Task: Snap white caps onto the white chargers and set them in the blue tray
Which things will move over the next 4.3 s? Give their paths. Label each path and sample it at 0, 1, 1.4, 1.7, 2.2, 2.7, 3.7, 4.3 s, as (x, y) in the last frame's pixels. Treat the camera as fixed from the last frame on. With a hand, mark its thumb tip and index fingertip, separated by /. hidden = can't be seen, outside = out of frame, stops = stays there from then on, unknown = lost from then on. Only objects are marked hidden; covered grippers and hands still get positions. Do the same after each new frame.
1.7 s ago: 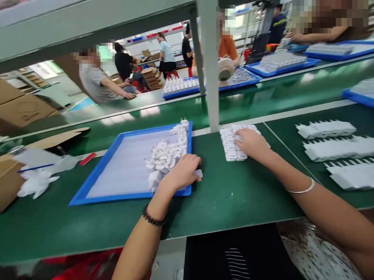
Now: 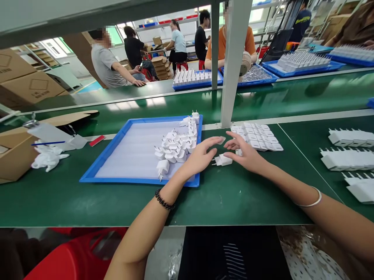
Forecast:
white charger cap: hidden (234, 145) (237, 148) (237, 153) (233, 155) (233, 157) stops
left hand: (217, 150)/(226, 141) (232, 160)/(230, 151) (224, 143)/(233, 148) (232, 159)/(226, 153) (237, 170)/(231, 156) (237, 172)/(231, 156) (239, 175)/(234, 158) (239, 176)/(234, 158)
right hand: (223, 156)/(223, 135) (237, 145)/(237, 145) (238, 145)/(239, 141) (236, 148)/(237, 147) (233, 154)/(236, 152) (231, 155)/(236, 154) (231, 156)/(240, 154) (230, 157)/(241, 157)

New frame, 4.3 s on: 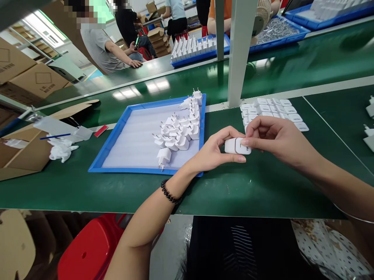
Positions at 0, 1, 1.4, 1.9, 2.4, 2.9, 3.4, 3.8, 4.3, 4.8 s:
white charger: (232, 146) (230, 144) (227, 145) (230, 143) (233, 141) (228, 142) (187, 139) hidden hidden hidden
white charger cap: (243, 146) (231, 142) (228, 142) (230, 141) (235, 139) (230, 141) (191, 139) hidden hidden hidden
left hand: (248, 165)/(242, 144) (241, 152)/(230, 140) (244, 146)/(227, 140) (238, 147)/(230, 133) (236, 141)/(229, 129) (228, 130)/(225, 129) (189, 144)/(188, 139) (185, 141)/(193, 136) (190, 140)/(199, 128) (233, 154)/(236, 151)
right hand: (237, 144)/(251, 142) (239, 150)/(232, 136) (239, 151)/(229, 139) (238, 147)/(232, 135) (245, 143)/(233, 135) (241, 143)/(233, 134) (240, 138)/(235, 138) (240, 137)/(236, 137) (271, 113)/(280, 108) (282, 115)/(291, 112)

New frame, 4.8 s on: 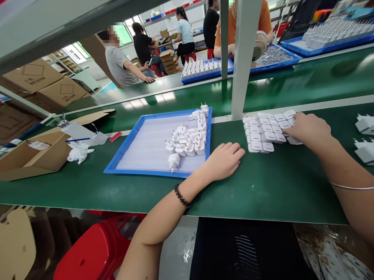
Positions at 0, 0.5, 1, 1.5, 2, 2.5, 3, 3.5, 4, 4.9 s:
clear plastic sheet of white caps: (290, 126) (288, 123) (238, 146) (246, 150) (241, 144) (245, 141) (243, 156) (254, 143) (246, 152) (248, 162)
white charger cap: hidden hidden hidden hidden (227, 136) (231, 136) (236, 136) stops
left hand: (237, 160)/(239, 158) (240, 154)/(239, 152) (242, 142)/(242, 139) (244, 141)/(249, 152) (227, 128)/(235, 140) (237, 143)/(232, 133) (241, 140)/(242, 152) (228, 137)/(228, 135) (241, 145)/(247, 141) (239, 139)/(238, 150)
right hand: (281, 127)/(290, 125) (282, 120)/(285, 106) (236, 152)/(238, 142) (239, 151)/(234, 146) (241, 140)/(239, 138) (242, 139)/(250, 141) (238, 148)/(237, 149) (251, 133)/(253, 134) (238, 150)/(238, 151) (240, 158)/(234, 158)

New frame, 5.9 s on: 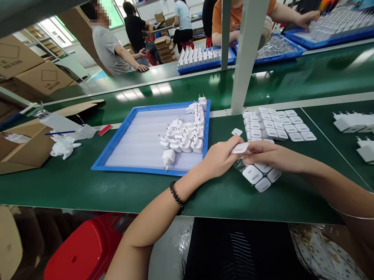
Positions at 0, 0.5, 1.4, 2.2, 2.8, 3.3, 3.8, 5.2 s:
clear plastic sheet of white caps: (257, 170) (255, 178) (263, 174) (263, 129) (242, 135) (239, 150) (245, 160) (242, 153)
white charger cap: (240, 148) hidden hidden (227, 158) stops
left hand: (249, 149)/(242, 151) (242, 150)/(241, 152) (239, 136)/(224, 157) (245, 151)/(228, 157) (238, 136)/(231, 130) (229, 138)/(239, 140) (239, 140)/(242, 148) (231, 125)/(226, 140)
right hand: (241, 161)/(241, 163) (235, 163)/(242, 168) (243, 162)/(228, 158) (257, 120)/(259, 126) (251, 122)/(241, 128) (239, 157)/(240, 154) (236, 155)/(237, 159) (241, 154)/(227, 150)

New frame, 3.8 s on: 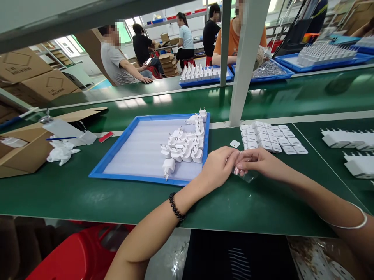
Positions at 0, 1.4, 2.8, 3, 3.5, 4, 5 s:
clear plastic sheet of white caps: (244, 171) (241, 165) (243, 174) (248, 181) (251, 187) (250, 186) (254, 150)
left hand: (238, 152)/(241, 159) (231, 137)/(226, 151) (235, 151)/(237, 148) (244, 159)/(243, 158) (241, 152)/(231, 166) (244, 153)/(237, 161) (240, 154)/(236, 154)
right hand: (235, 166)/(237, 170) (240, 165)/(227, 160) (233, 166)/(230, 168) (232, 168)/(232, 173) (231, 171)/(229, 178) (233, 173)/(228, 178) (245, 137)/(238, 137)

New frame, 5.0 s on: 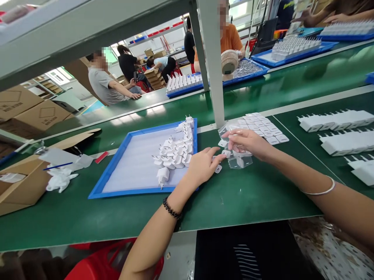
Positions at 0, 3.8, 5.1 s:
white charger: hidden (293, 127) (206, 141)
white charger: hidden (302, 130) (219, 136)
left hand: (225, 154)/(223, 155) (219, 156)/(223, 157) (211, 154)/(214, 154)
right hand: (225, 138)/(221, 139) (288, 126)/(293, 120) (214, 138)/(214, 133)

